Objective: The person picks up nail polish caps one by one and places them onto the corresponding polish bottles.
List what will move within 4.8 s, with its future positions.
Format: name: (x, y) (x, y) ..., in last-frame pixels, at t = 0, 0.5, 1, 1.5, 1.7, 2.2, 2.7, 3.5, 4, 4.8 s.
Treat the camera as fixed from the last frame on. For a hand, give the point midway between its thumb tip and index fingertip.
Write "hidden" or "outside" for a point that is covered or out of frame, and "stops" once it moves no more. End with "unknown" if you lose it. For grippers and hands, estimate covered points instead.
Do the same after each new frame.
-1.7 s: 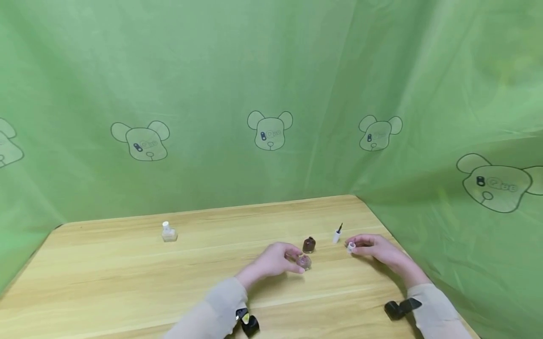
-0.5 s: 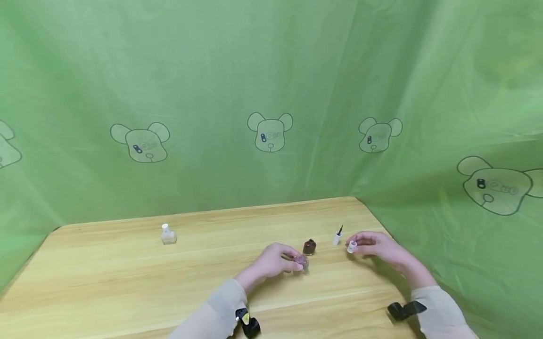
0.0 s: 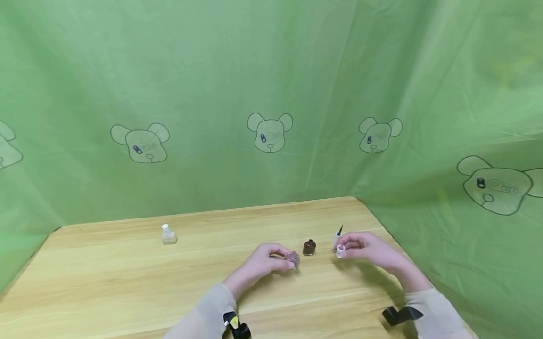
mauve nail polish bottle: (293, 260) (278, 269) (258, 274) (254, 271) (251, 270) (251, 272) (252, 274) (254, 276) (256, 279) (256, 281)
white cap with mauve brush: (340, 250) (320, 255) (298, 260) (278, 256) (276, 256) (277, 256) (275, 257) (274, 261) (269, 268) (265, 269)
left hand: (306, 262) (293, 270) (274, 275) (269, 271) (268, 268) (267, 270) (268, 272) (271, 274) stops
right hand: (350, 250) (330, 256) (309, 261) (289, 258) (286, 257) (285, 258) (285, 259) (283, 264) (278, 270) (276, 266)

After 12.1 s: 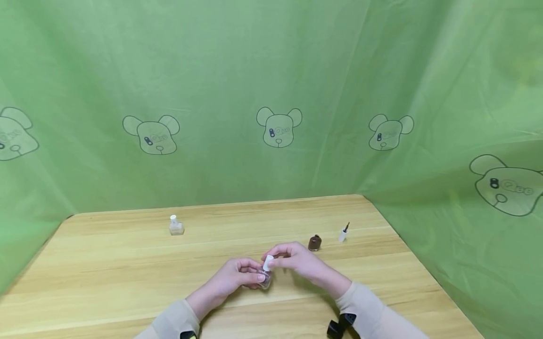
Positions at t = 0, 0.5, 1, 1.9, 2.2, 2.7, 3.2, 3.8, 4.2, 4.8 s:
mauve nail polish bottle: (265, 280) (266, 281) (265, 281) (244, 244) (239, 233) (237, 225) stops
white cap with mauve brush: (268, 263) (269, 265) (267, 264) (244, 235) (239, 224) (237, 216) stops
left hand: (278, 273) (278, 276) (278, 275) (258, 242) (253, 232) (252, 223) (253, 219) (254, 222) (253, 222) (250, 229)
right hand: (279, 261) (281, 262) (284, 255) (323, 219) (339, 208) (357, 202) (364, 209) (363, 221) (358, 229) (354, 233)

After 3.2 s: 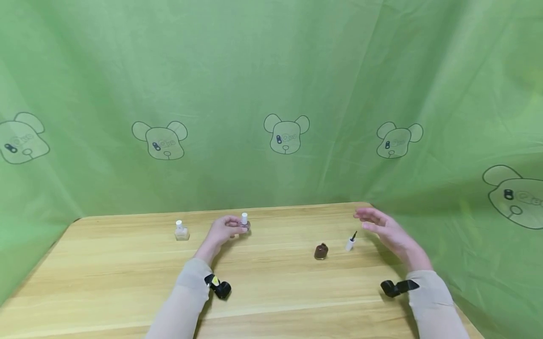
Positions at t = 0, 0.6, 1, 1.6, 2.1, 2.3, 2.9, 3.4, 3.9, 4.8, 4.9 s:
left hand: (258, 225) (259, 228) (258, 228) (255, 235) (276, 243) (287, 249) (315, 257) (322, 247) (332, 249) stops
right hand: (371, 217) (371, 229) (365, 237) (361, 242) (361, 243) (361, 242) (361, 240) (361, 238) stops

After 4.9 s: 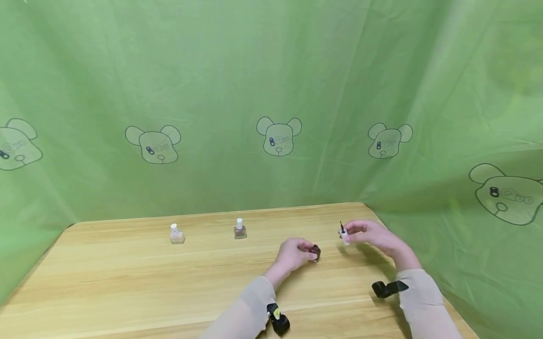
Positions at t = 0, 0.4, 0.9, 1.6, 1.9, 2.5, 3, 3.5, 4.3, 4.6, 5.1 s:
dark red nail polish bottle: (315, 252) (309, 254) (300, 258) (284, 265) (284, 265) (285, 266) (286, 268) (287, 269) (290, 273) (290, 275) (290, 277)
white cap with dark red brush: (344, 237) (341, 237) (334, 239) (322, 245) (321, 247) (320, 249) (316, 251) (314, 253) (306, 260) (303, 263) (301, 267)
left hand: (327, 251) (322, 253) (314, 257) (299, 265) (300, 266) (301, 267) (302, 269) (303, 270) (305, 274) stops
right hand: (356, 235) (352, 235) (345, 238) (332, 246) (330, 249) (327, 251) (323, 255) (322, 257) (315, 265) (313, 268) (311, 271)

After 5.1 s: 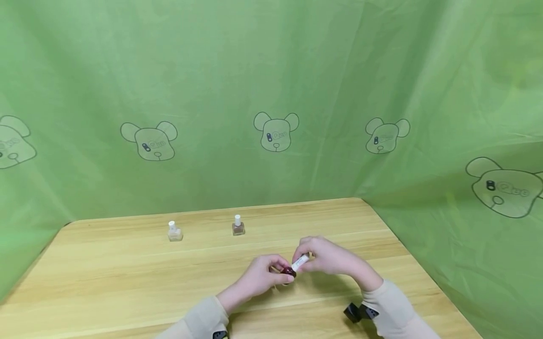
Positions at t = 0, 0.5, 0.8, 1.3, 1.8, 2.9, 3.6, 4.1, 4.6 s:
dark red nail polish bottle: (288, 273) (286, 263) stops
white cap with dark red brush: (300, 263) (293, 249) (292, 247) (292, 248) (293, 251) (292, 248) stops
left hand: (306, 273) (302, 262) (302, 259) (303, 262) (303, 262) (302, 260) stops
right hand: (309, 266) (306, 243) (306, 238) (308, 241) (307, 242) (306, 240) (302, 233) (304, 234) (304, 237)

